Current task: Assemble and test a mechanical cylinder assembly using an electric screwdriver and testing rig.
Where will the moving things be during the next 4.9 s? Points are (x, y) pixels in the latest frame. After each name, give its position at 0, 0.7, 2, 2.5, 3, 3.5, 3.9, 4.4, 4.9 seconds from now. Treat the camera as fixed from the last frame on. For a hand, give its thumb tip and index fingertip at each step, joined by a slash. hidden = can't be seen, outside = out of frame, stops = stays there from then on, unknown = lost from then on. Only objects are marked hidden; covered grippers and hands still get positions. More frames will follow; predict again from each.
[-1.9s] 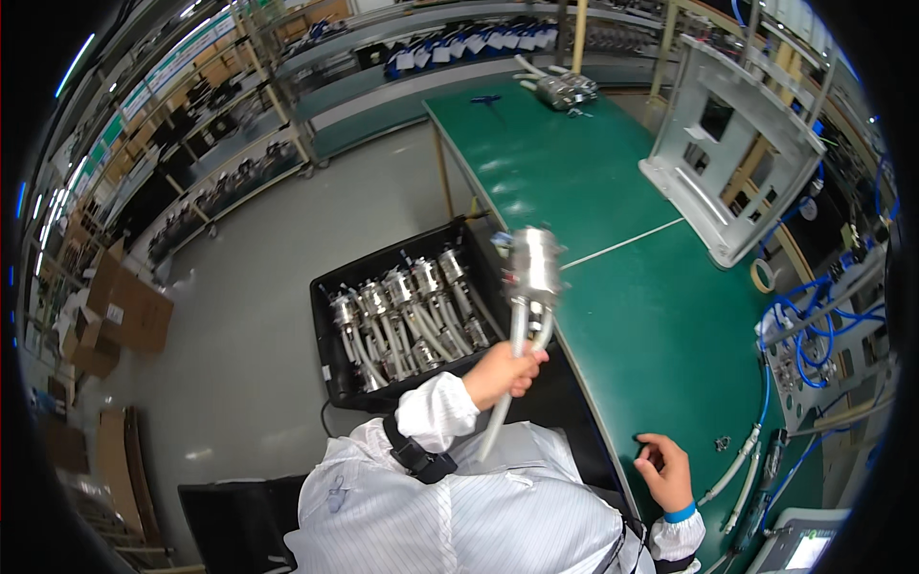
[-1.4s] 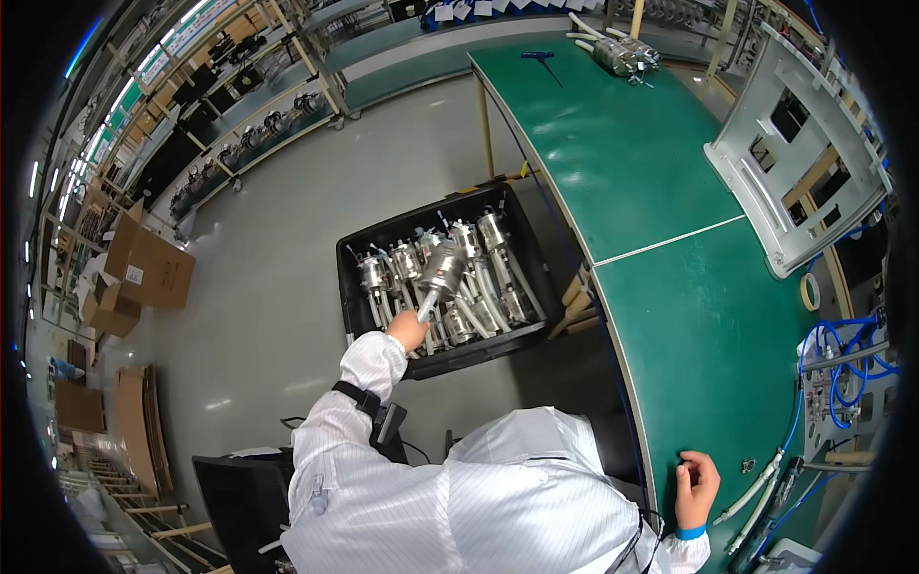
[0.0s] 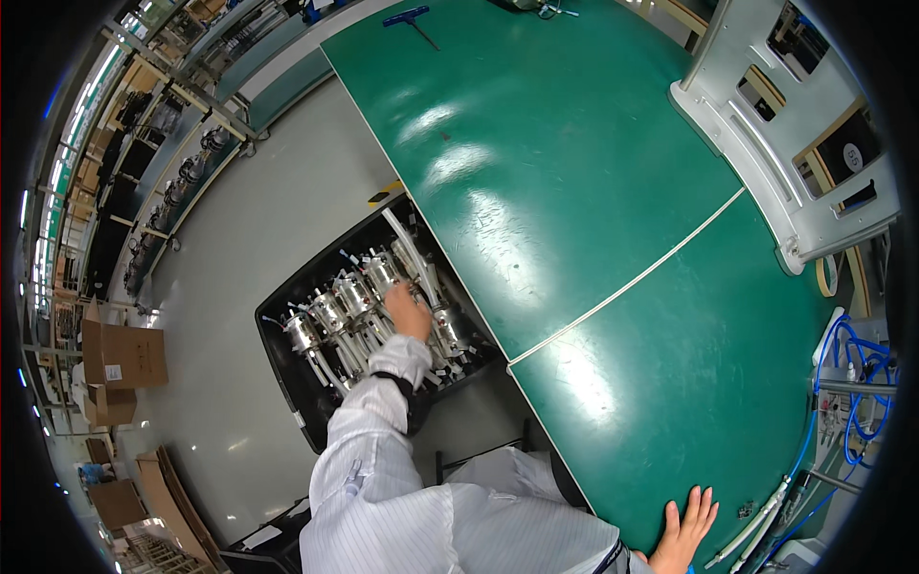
steel cylinder assembly with white hoses: hidden hidden hidden hidden outside outside outside (315, 558) (304, 556)
left hand: (426, 299)/(408, 281) (468, 317)/(434, 312) (331, 366)/(327, 361) (249, 551)/(241, 548) (333, 569)/outside outside (332, 563)/(324, 563) (321, 545)/(312, 550) (305, 535)/(310, 528)
right hand: (636, 544)/(669, 503) (629, 549)/(679, 495) (624, 539)/(671, 483) (629, 501)/(657, 447) (638, 508)/(659, 454) (643, 492)/(658, 437) (644, 491)/(652, 450) (661, 439)/(658, 405) (644, 484)/(649, 458)

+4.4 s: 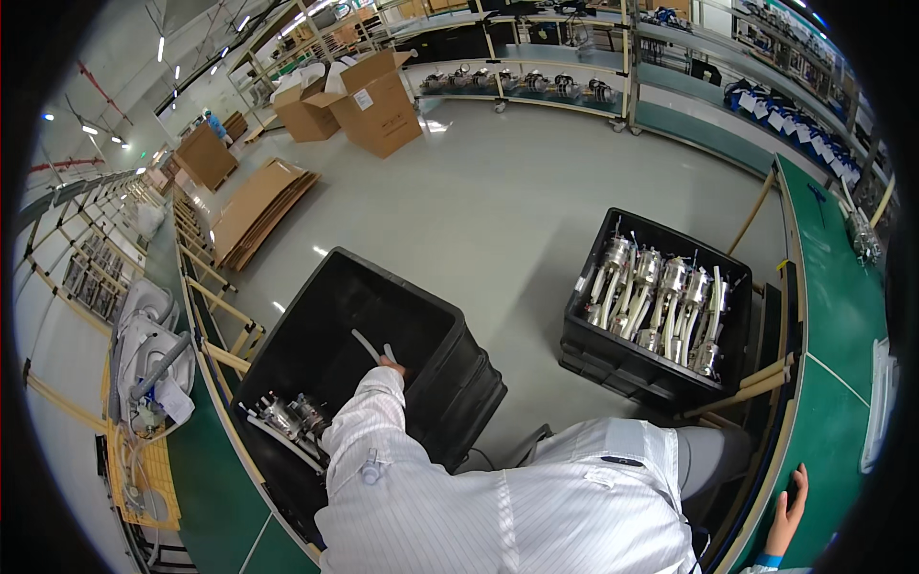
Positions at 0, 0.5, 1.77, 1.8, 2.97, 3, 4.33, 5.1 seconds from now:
steel cylinder assembly with white hoses: (382, 359) (388, 346) (356, 133) (369, 122) hidden hidden (827, 514) (826, 514)
left hand: (401, 360)/(383, 352) (417, 339)/(417, 343) (396, 162)/(385, 156) (411, 147)/(403, 138) unknown
right hand: (787, 494)/(799, 472) (771, 509)/(789, 488) (762, 506)/(778, 492) (761, 508)/(777, 493) unknown

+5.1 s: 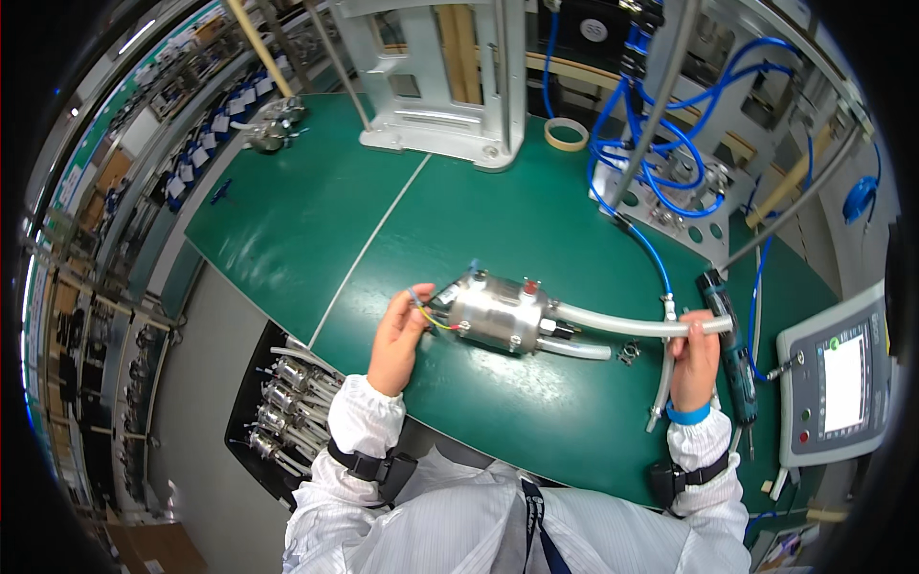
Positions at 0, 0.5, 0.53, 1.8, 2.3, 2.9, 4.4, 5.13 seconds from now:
steel cylinder assembly with white hoses: (501, 316) (500, 317) (501, 317) (498, 323) (493, 346) (488, 341) (482, 294) (483, 294)
small metal hose clamp: (627, 356) (627, 356) (627, 356) (627, 356) hidden hidden (622, 352) (598, 376)
left hand: (416, 308)/(428, 291) (411, 309)/(432, 290) (412, 308)/(432, 291) (411, 304)/(432, 297) (424, 308)/(425, 319) (410, 306)/(415, 314) (569, 345)/(581, 324) (571, 348)/(581, 326)
right hand: (698, 321)/(683, 324) (696, 321)/(680, 324) (696, 321)/(679, 324) (696, 325)/(676, 327) (692, 358)/(683, 349) (688, 343)/(678, 341) (629, 364)/(629, 358) (600, 389)/(605, 379)

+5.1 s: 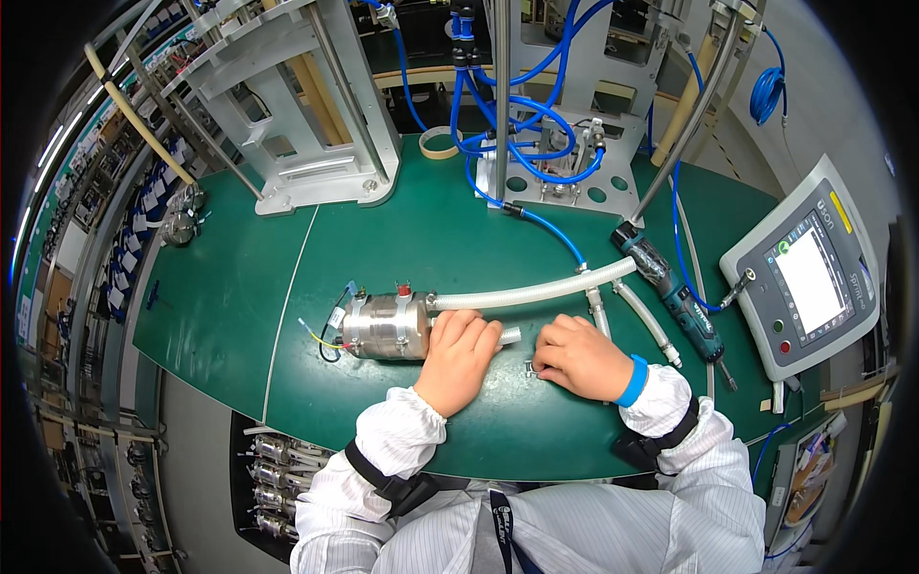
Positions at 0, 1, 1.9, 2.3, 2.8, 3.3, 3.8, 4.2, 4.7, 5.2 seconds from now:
small metal hose clamp: (531, 369) (543, 367) (521, 353) (519, 349) (516, 352) (505, 341) stops
short white hose with plug fitting: (648, 320) (648, 320) (648, 320) (648, 320) (648, 320) (631, 297) (625, 352) (597, 318) (578, 377) (571, 357)
right hand: (542, 380)/(542, 369) (537, 380)/(552, 354) (525, 367)/(528, 342) (522, 367)/(524, 339) (520, 368)/(518, 342) (610, 307)/(621, 282) (626, 355)/(628, 332) (593, 318)/(605, 306) (569, 383)/(558, 364) (559, 370)/(555, 351)

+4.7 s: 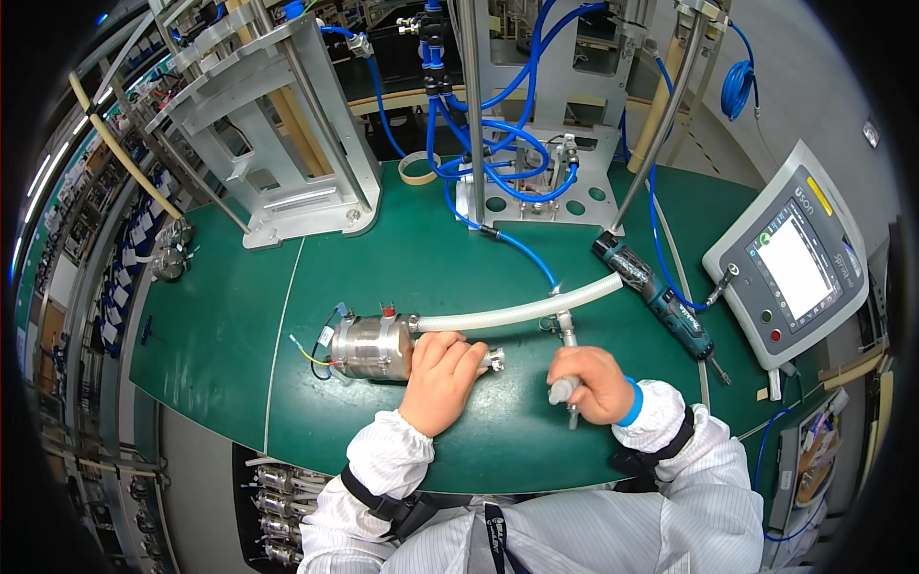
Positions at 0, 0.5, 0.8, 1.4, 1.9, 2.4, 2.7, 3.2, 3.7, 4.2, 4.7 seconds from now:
steel cylinder assembly with white hoses: (375, 349) (374, 349) (377, 349) (388, 355) (388, 357) (382, 352) (387, 356) (389, 356) (393, 354) (392, 352) (385, 353)
small metal hose clamp: (495, 359) (495, 361) (496, 366) (504, 380) (502, 382) (495, 384) (500, 372) (501, 370) (504, 372) (502, 370) hidden
short white hose with plug fitting: (566, 389) (558, 370) (561, 356) (564, 370) (559, 375) (554, 374) (561, 360) (561, 360) (561, 360) hidden hidden
teal and black electric screwdriver: (655, 296) (655, 296) (655, 296) (655, 296) (655, 296) (655, 296) (651, 290) (634, 287) (728, 264) (614, 315) (549, 294)
left hand: (479, 371)/(483, 348) (480, 372)/(483, 348) (481, 378)/(484, 354) (486, 388)/(491, 368) (482, 393)/(490, 372) (482, 389)/(486, 371) (487, 380)/(492, 359) (487, 376)/(494, 354) (487, 379)/(492, 363) (490, 379)/(495, 364) (484, 379)/(486, 365)
right hand: (558, 396)/(547, 378) (548, 384)/(542, 365) (535, 366)/(538, 353) (529, 385)/(533, 368) (518, 385)/(529, 381) (581, 359)/(586, 355) (675, 305)/(682, 303) (640, 329)/(668, 308) (716, 332)/(681, 254) (568, 412)/(528, 317) (525, 396)/(494, 312)

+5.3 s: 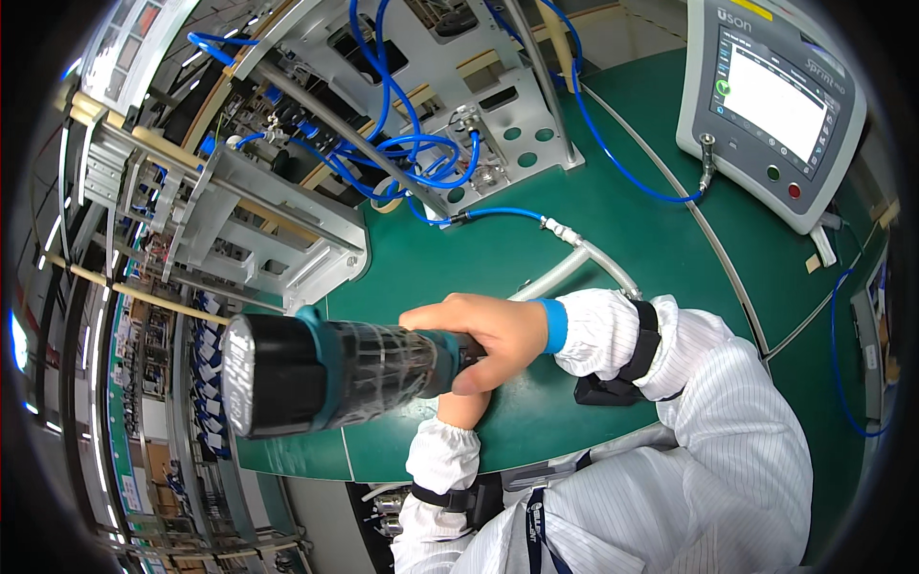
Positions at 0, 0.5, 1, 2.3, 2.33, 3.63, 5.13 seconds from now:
teal and black electric screwdriver: (366, 372) (348, 357) (348, 350) (349, 347) (349, 346) (343, 333) (602, 193)
left hand: (486, 358)/(480, 342) (481, 360)/(474, 341) (519, 356)/(506, 337) (519, 343)/(507, 324) (519, 343)/(507, 325) (528, 349)/(511, 329) (551, 333)/(533, 299)
right hand: (452, 399)/(401, 344) (424, 395)/(402, 348) (427, 390)/(406, 339) (433, 390)/(409, 344) (433, 390)/(410, 344) (433, 391)/(406, 345) (615, 225)/(634, 208)

